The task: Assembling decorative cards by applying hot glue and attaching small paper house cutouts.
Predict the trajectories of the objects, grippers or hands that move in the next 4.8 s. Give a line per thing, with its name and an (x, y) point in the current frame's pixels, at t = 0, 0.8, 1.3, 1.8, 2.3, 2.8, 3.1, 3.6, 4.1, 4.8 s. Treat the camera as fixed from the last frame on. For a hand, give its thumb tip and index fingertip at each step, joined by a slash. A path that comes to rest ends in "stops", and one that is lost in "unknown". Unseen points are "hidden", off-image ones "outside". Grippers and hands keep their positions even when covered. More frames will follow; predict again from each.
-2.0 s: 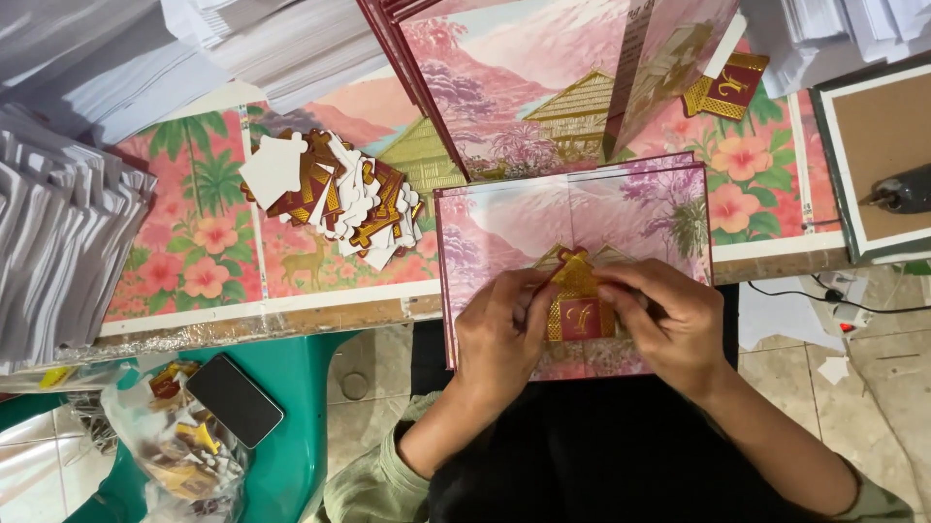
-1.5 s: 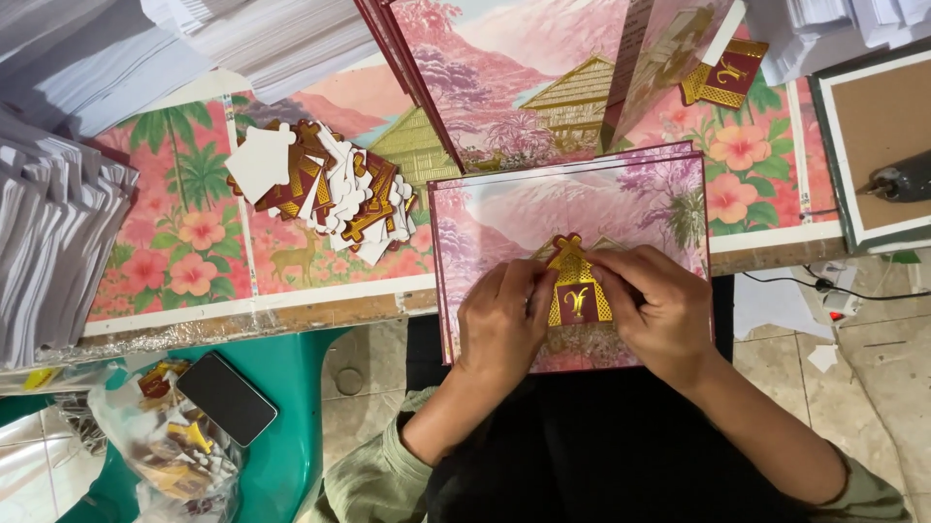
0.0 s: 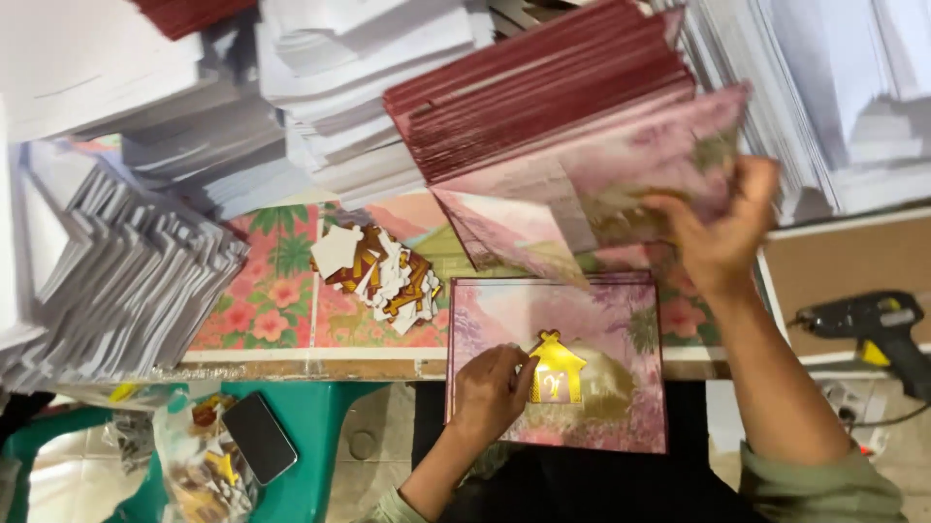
black hot glue gun: (870, 323) (870, 323) (871, 314) (610, 330) (586, 316) (617, 303) (691, 299) (833, 292) (803, 290) (803, 290)
pink gatefold card: (589, 189) (537, 344) (538, 335) (544, 340) stops
gold and maroon house cutout: (335, 250) (335, 250) (335, 250) (335, 250) (335, 250) (335, 250) (340, 236) (344, 240) (427, 281) (593, 321)
left hand: (534, 357)/(523, 366) (523, 459)/(515, 368) (532, 444)/(495, 344) (530, 429)/(528, 389) (521, 420)/(520, 391) (431, 345)/(445, 345) (341, 253)/(328, 237) (326, 262)/(324, 240) (408, 318)/(407, 334) (476, 328)/(482, 317)
right hand: (648, 195)/(722, 174) (750, 331)/(779, 315) (840, 337)/(880, 324) (607, 345)/(625, 316) (597, 321)/(598, 291) (609, 286)/(604, 297) unknown

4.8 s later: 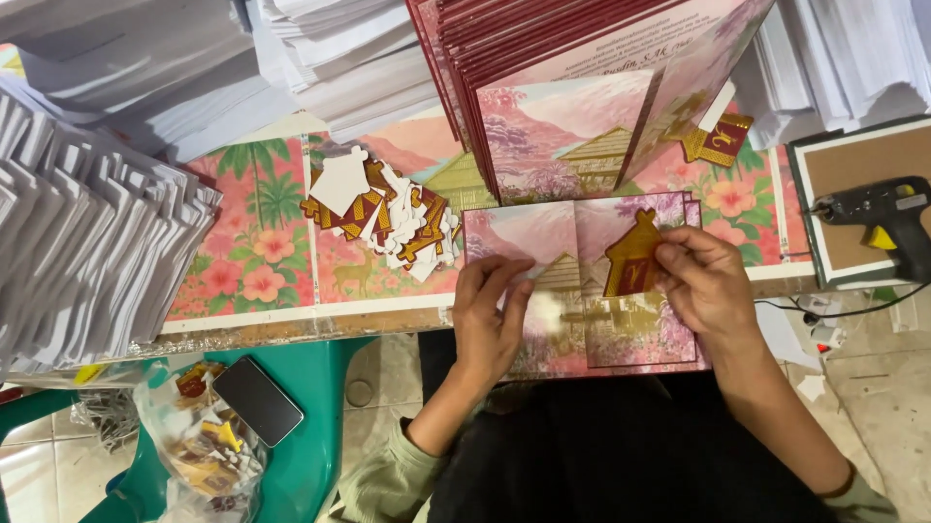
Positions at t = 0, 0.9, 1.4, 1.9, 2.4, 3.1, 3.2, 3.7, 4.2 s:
black hot glue gun: (880, 212) (880, 212) (880, 212) (880, 212) (880, 212) (876, 213) (882, 213) (627, 272) (615, 261)
pink gatefold card: (611, 109) (611, 109) (611, 109) (611, 109) (693, 103) (578, 291) (578, 290) stops
gold and maroon house cutout: (636, 259) (579, 288) (578, 287) (581, 289) (575, 305) hidden hidden hidden hidden
left hand: (526, 277)/(529, 264) (558, 288)/(542, 297) (553, 287)/(540, 301) (552, 292)/(557, 276) (488, 283)/(463, 256) (493, 293)/(451, 253) (517, 311)/(480, 267) (538, 326)/(516, 283) (545, 329)/(515, 281)
right hand: (663, 249)/(660, 238) (597, 290)/(594, 275) (591, 282)/(584, 272) (650, 157)/(683, 128) (836, 123)/(832, 133) (861, 245)/(923, 238) (859, 243)/(915, 243) (651, 282)/(661, 256) (634, 264)/(652, 237)

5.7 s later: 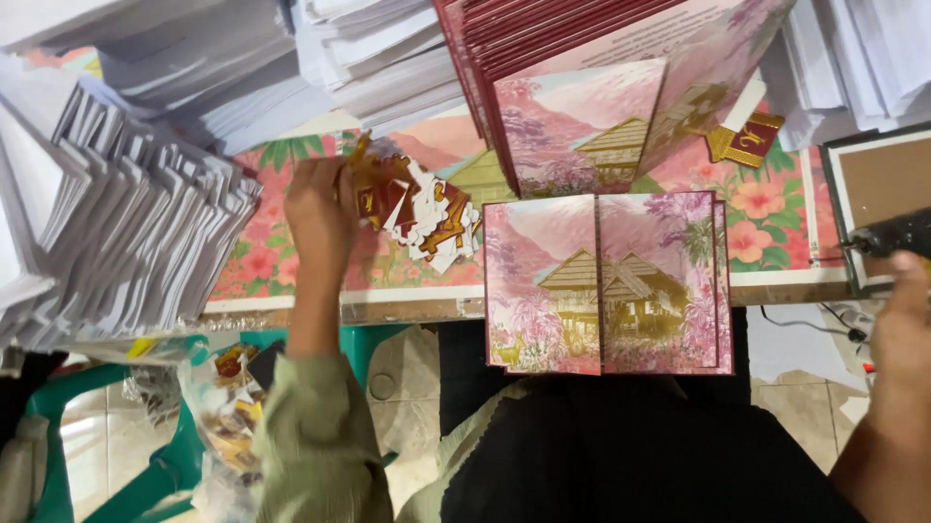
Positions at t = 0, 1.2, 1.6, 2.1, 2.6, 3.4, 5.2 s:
black hot glue gun: hidden outside outside outside outside (759, 260) hidden
pink gatefold card: (599, 283) (599, 283) (599, 283) (609, 284) (615, 359) hidden hidden
pink gatefold card: (633, 105) (633, 105) (633, 105) (640, 101) (668, 231) (614, 283) (609, 283)
gold and maroon house cutout: (354, 163) (602, 288) (603, 287) (597, 299) hidden hidden hidden
gold and maroon house cutout: hidden (372, 191) (372, 191) (372, 191) (372, 191) (372, 191) (353, 184)
left hand: (354, 173)/(356, 172) (579, 284)/(579, 276) (576, 284)/(576, 280) (541, 229)/(536, 199) (487, 282)/(453, 225) (610, 390)/(615, 353) (364, 196)/(335, 185)

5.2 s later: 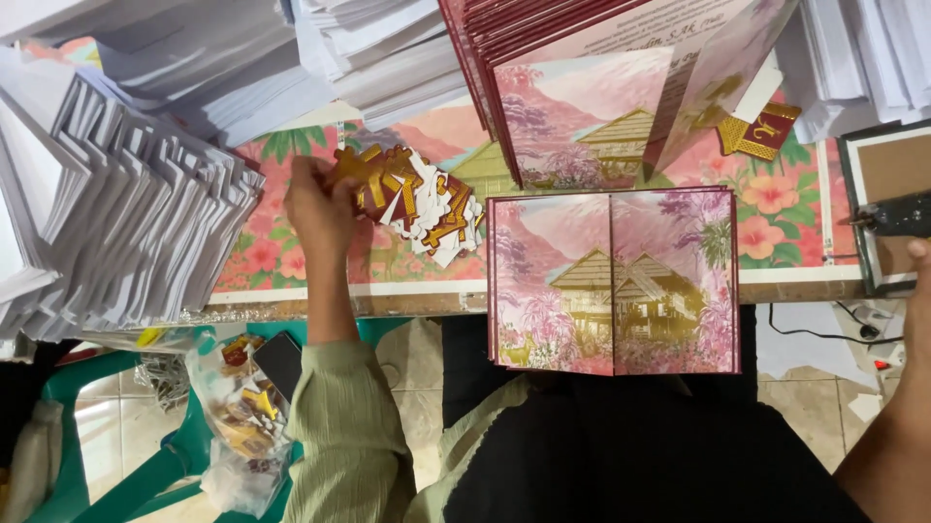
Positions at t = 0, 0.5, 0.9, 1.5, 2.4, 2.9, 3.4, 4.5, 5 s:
black hot glue gun: hidden (922, 217) (922, 217) (922, 217) (922, 217) (922, 217) hidden (663, 246) (847, 196)
pink gatefold card: (633, 99) (633, 99) (633, 99) (633, 99) (701, 88) (606, 298) (603, 300) (622, 289) (622, 289)
gold and maroon house cutout: (354, 174) (613, 274) (607, 291) (609, 294) (614, 291) hidden hidden hidden hidden
pile of paper house cutouts: (415, 200) (415, 200) (415, 200) (415, 200) (416, 199) (409, 196) (415, 229) stops
left hand: (363, 186)/(334, 175) (593, 265)/(581, 245) (585, 288)/(579, 255) (601, 307)/(595, 277) (381, 198)/(351, 180) (473, 210)/(445, 167) (597, 380)/(570, 276) (607, 344)/(553, 255) (409, 220)/(364, 202)

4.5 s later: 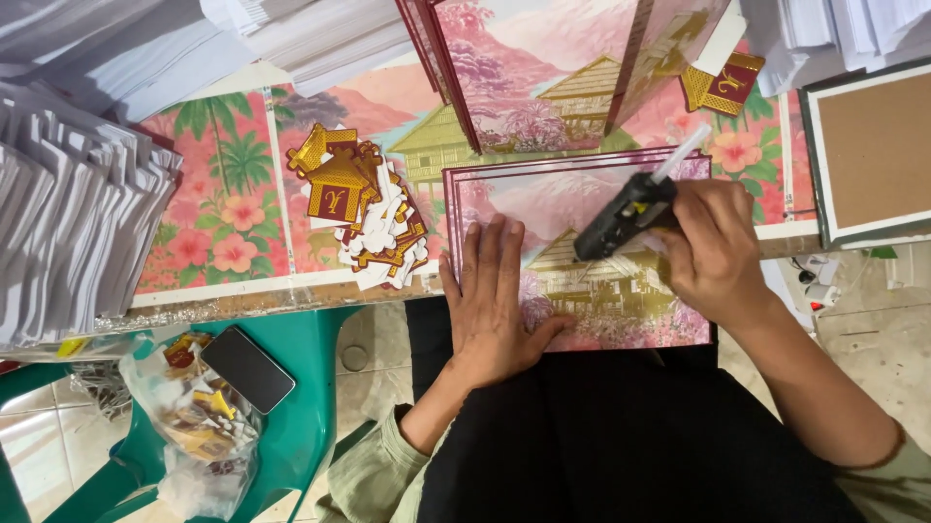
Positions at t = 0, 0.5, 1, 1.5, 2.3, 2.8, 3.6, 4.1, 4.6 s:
black hot glue gun: (630, 214) (810, 152) (838, 170) (859, 184) (891, 187) stops
pink gatefold card: (575, 73) (575, 73) (575, 73) (575, 73) (575, 73) (575, 73) (590, 60) (692, 100) (586, 261)
gold and maroon house cutout: (337, 189) (332, 183) (314, 173) (309, 185) (623, 252) (588, 268) (588, 277) (591, 282) hidden
left hand: (575, 318)/(515, 229) (357, 197)/(303, 179) (338, 190)/(271, 148) (270, 177)/(268, 173) (546, 248)/(541, 234) (574, 283)/(563, 233) (575, 297)/(567, 259) (452, 269)/(418, 195) (498, 257)/(446, 215)
right hand: (672, 216)/(670, 207) (794, 183)/(858, 137) unknown

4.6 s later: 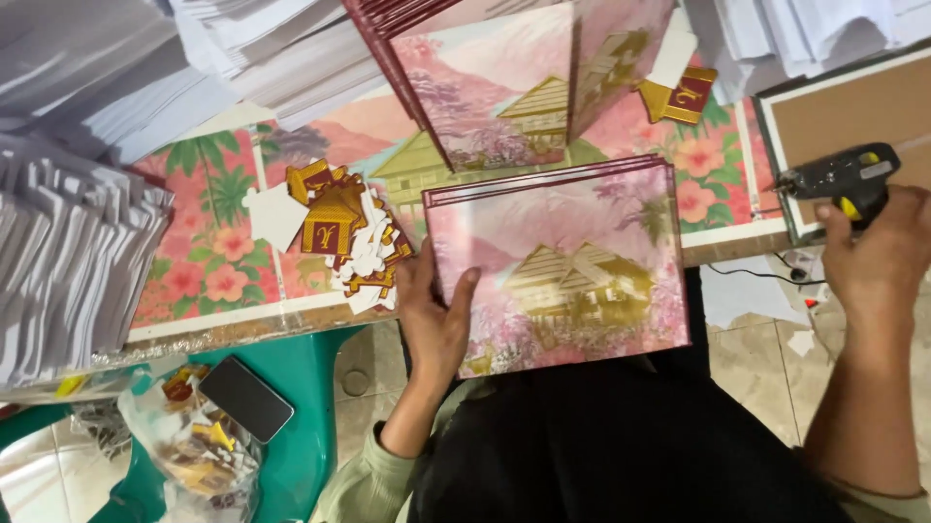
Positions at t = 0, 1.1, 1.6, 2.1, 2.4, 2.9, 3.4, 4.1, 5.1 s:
black hot glue gun: (847, 177) (586, 223) (673, 207) (772, 190) (838, 178) (838, 178) (838, 178) (838, 178) (824, 197)
pink gatefold card: (531, 81) (531, 81) (531, 81) (531, 81) (531, 81) (531, 81) (531, 81) (580, 49) (542, 300)
gold and maroon house cutout: (274, 215) (274, 215) (270, 214) (260, 213) (585, 269) (579, 286) (567, 277) (562, 292) hidden
left hand: (475, 272)/(424, 236) (479, 273)/(429, 229) (308, 232)/(265, 219) (261, 237)/(264, 233) (563, 289)/(551, 271) (525, 274)/(517, 241) (556, 300)/(549, 271) (403, 253)/(390, 231) (503, 299)/(467, 257)
right hand: (829, 209)/(884, 192) (618, 222)/(629, 196) unknown

